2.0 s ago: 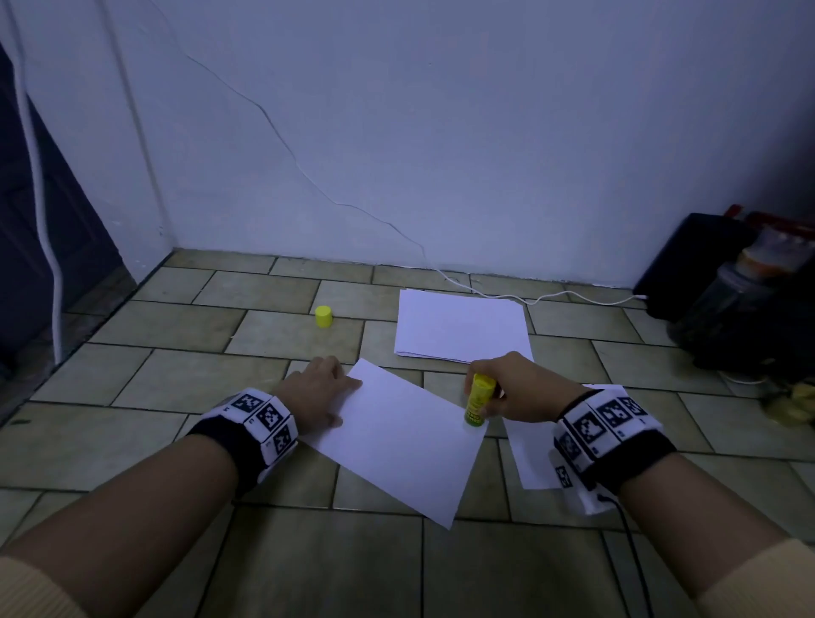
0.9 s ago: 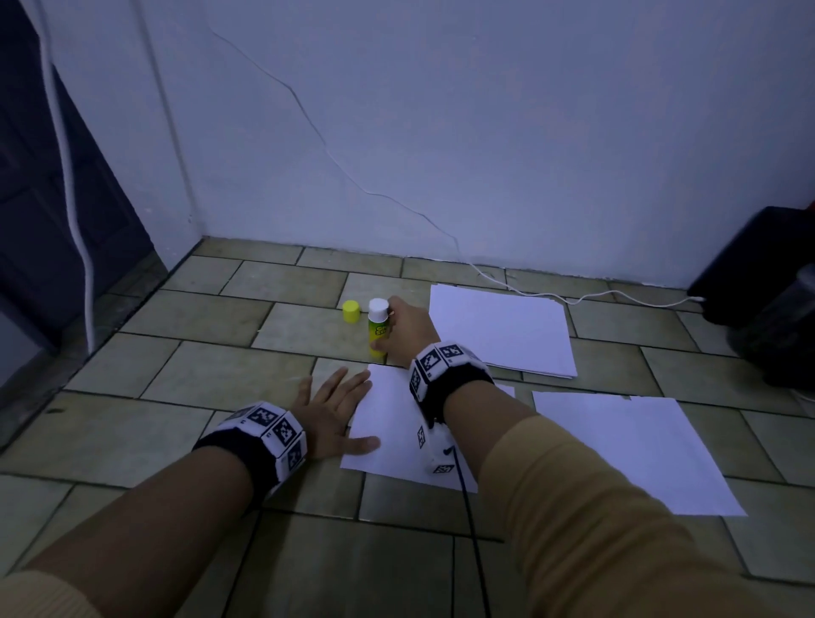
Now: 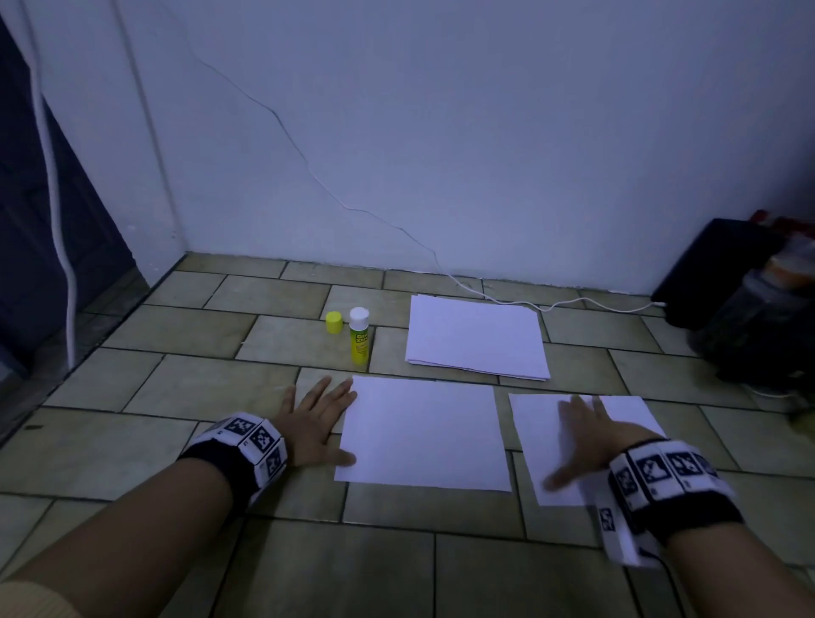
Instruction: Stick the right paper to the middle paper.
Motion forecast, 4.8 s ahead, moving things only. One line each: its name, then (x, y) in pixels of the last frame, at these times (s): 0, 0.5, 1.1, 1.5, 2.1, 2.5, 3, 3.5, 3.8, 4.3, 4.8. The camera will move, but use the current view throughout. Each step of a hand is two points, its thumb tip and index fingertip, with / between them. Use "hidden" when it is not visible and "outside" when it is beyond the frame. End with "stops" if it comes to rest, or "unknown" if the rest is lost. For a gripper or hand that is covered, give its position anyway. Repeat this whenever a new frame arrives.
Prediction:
white paper sheet: (588, 446) (575, 410) (438, 429) (437, 433) (436, 433) (437, 434) (436, 435) (432, 438) stops
left hand: (359, 466)/(352, 390) (359, 462)/(358, 393) (362, 467)/(358, 396) (361, 468)/(360, 396) (363, 468)/(358, 397) (362, 468)/(358, 396) (363, 468)/(360, 397) (362, 468)/(360, 392) (351, 492)/(353, 385) (374, 462)/(362, 376) (380, 474)/(362, 390)
right hand: (543, 485)/(565, 395) (533, 429)/(553, 380) (383, 435)/(417, 387) (382, 429)/(432, 402) (379, 427)/(433, 401) (379, 431)/(432, 404) (370, 442)/(432, 402) (370, 418)/(408, 400) (392, 428)/(407, 400) (385, 450)/(409, 403) (375, 450)/(358, 389)

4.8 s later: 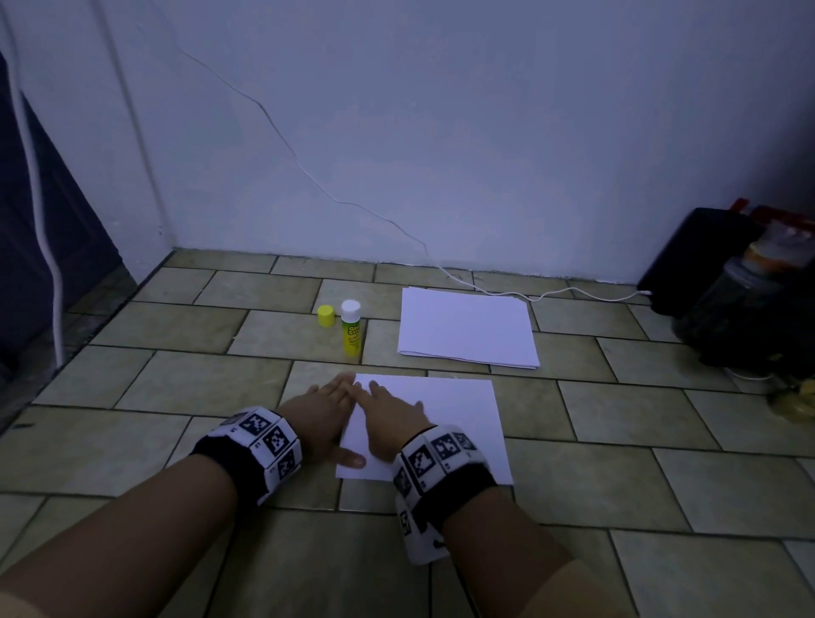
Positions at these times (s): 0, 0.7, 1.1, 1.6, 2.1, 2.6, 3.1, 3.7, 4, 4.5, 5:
white paper sheet: (425, 427) (425, 427) (420, 445) (423, 468) (427, 466) (423, 452) (440, 445) (430, 463) (429, 475) (437, 465) (448, 472)
left hand: (375, 461)/(355, 381) (348, 462)/(357, 375) (376, 433)/(373, 396) (389, 468)/(383, 403) (387, 476)/(374, 386) (365, 436)/(356, 419) (383, 479)/(369, 388) (396, 424)/(391, 404) (402, 459)/(400, 417) (407, 471)/(385, 383) (387, 421)/(396, 392)
right hand: (369, 439)/(351, 379) (442, 441)/(453, 383) (466, 439)/(472, 395) (405, 433)/(400, 400) (422, 418)/(436, 381) (417, 421)/(414, 398) (382, 453)/(394, 394) (470, 435)/(475, 408) (414, 429)/(420, 397) (411, 426)/(420, 390) (443, 421)/(430, 392)

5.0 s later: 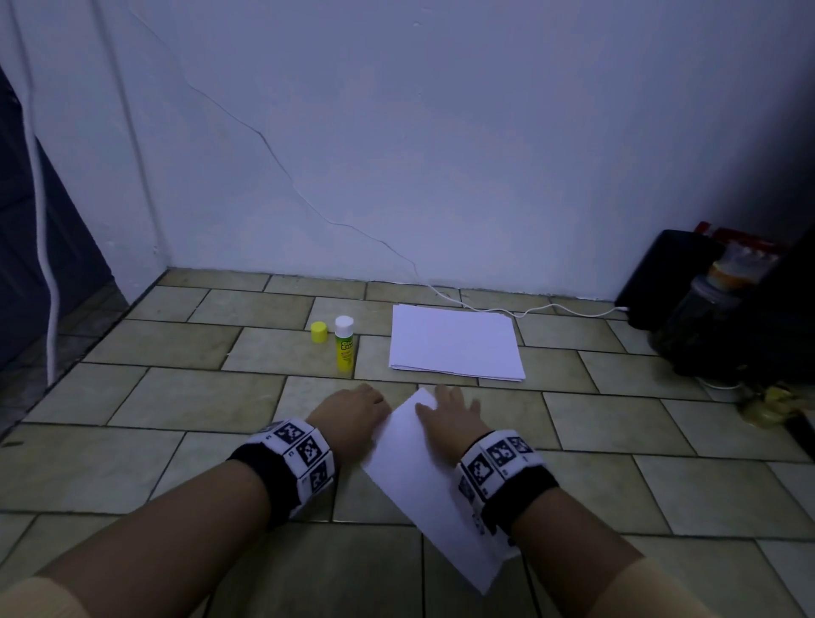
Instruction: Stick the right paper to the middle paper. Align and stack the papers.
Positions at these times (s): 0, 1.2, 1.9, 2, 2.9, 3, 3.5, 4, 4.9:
white paper sheet: (439, 482) (427, 440) (434, 430) (447, 404) hidden hidden hidden hidden hidden
stack of white paper: (455, 342) (455, 342) (455, 342) (455, 342) (452, 343) (453, 343) (454, 343) (449, 344) (445, 387)
left hand: (379, 433)/(388, 405) (355, 481)/(358, 387) (369, 483)/(355, 388) (373, 448)/(353, 386) (370, 441)/(359, 388) (370, 441)/(358, 389) (371, 441)/(358, 389) (371, 442)/(360, 388) (388, 441)/(400, 406)
right hand: (434, 432)/(420, 405) (479, 480)/(490, 390) (482, 436)/(470, 414) (496, 405)/(482, 383) (487, 360)/(509, 323) (489, 362)/(521, 327) (492, 363)/(513, 355) (484, 357)/(510, 341) (489, 409)/(476, 380)

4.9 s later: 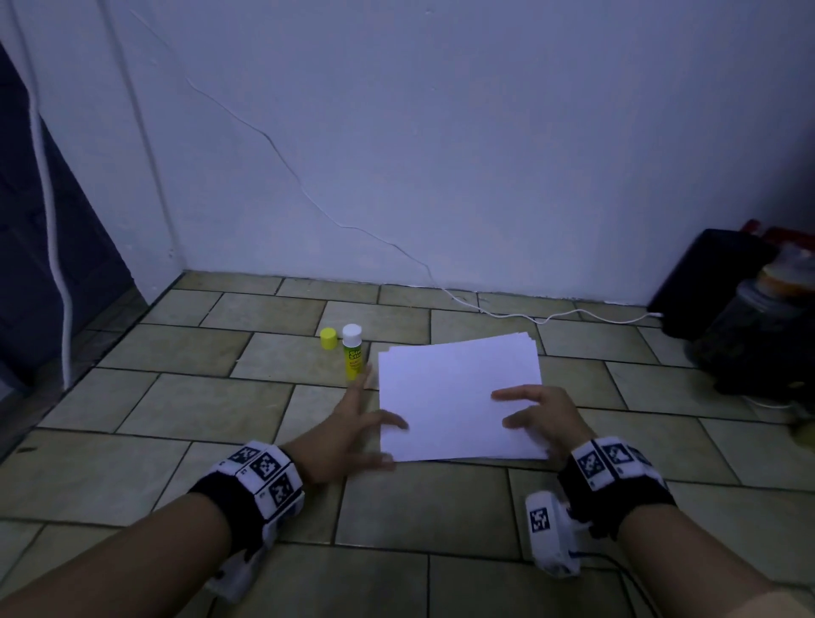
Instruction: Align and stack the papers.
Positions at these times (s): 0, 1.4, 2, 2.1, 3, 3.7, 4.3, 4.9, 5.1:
stack of white paper: (458, 400) (438, 421) (438, 420) (437, 419) (432, 429) (432, 437) (426, 454) stops
left hand: (396, 459)/(409, 421) (380, 425)/(382, 434) (362, 439)/(381, 461) (352, 440)/(372, 463) (354, 452)/(384, 424) (350, 464)/(376, 437) (379, 451)/(373, 416) (385, 468)/(380, 408) (394, 469)/(378, 413)
right hand: (505, 425)/(492, 394) (486, 445)/(480, 445) (486, 449)/(478, 461) (487, 448)/(478, 459) (491, 457)/(477, 443) (496, 462)/(480, 439) (483, 472)/(469, 449) (459, 473)/(469, 441) (428, 468)/(457, 416)

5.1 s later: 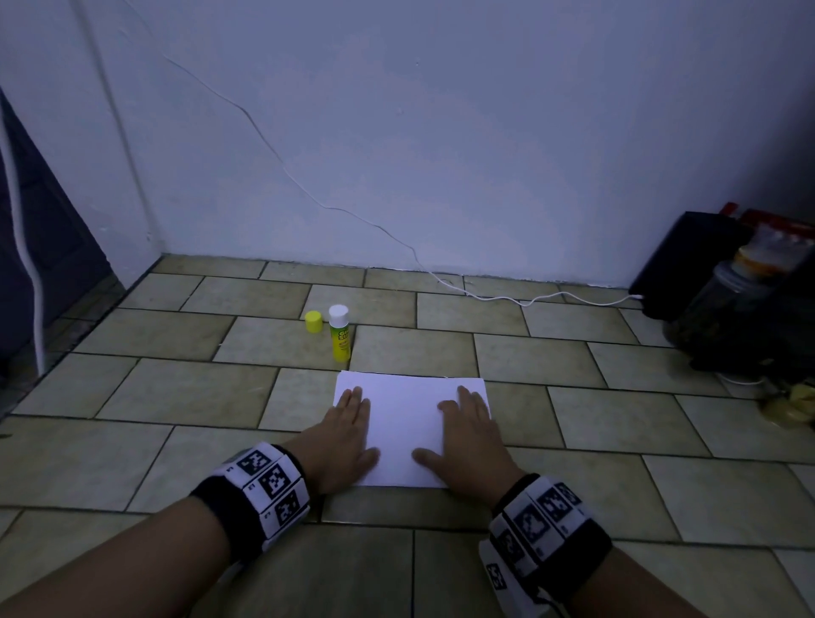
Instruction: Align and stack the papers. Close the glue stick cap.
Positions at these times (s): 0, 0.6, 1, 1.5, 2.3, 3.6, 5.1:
yellow glue stick: (339, 333) (339, 333) (339, 333) (339, 315) (388, 329) (388, 331) (375, 403)
left hand: (379, 449)/(364, 395) (404, 466)/(369, 399) (343, 321)/(319, 304) (347, 326)/(340, 316) (388, 337)/(371, 300) (391, 344)/(377, 309) (388, 389)/(376, 393)
right hand: (414, 447)/(442, 396) (380, 454)/(419, 393) (380, 454)/(419, 391) (375, 442)/(409, 393) (390, 373)/(417, 361) (388, 376)/(418, 372) (327, 309)/(332, 308)

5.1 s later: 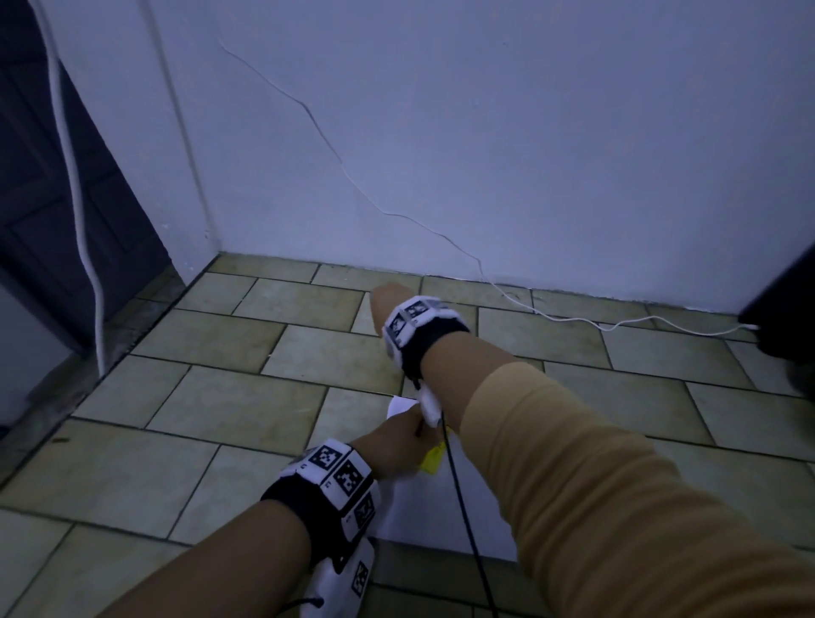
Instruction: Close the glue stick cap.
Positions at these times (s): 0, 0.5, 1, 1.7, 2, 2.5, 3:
yellow glue stick: (434, 452) (440, 431) (450, 441) (471, 402) (465, 395) (465, 381) (483, 369)
yellow glue cap: hidden (515, 393) (489, 402) (505, 391) (502, 382) (506, 377) (512, 361)
left hand: (446, 426)/(433, 431) (442, 427)/(438, 428) (451, 434)/(456, 426) (466, 409)/(479, 390) (463, 400)/(472, 384) (462, 387)/(468, 365) (472, 375)/(475, 358)
right hand: (381, 325)/(386, 323) (523, 394)/(516, 387) (503, 409)/(486, 392) (499, 351)/(525, 403) (500, 381)/(510, 378) (511, 368)/(522, 376) (510, 343)/(528, 374)

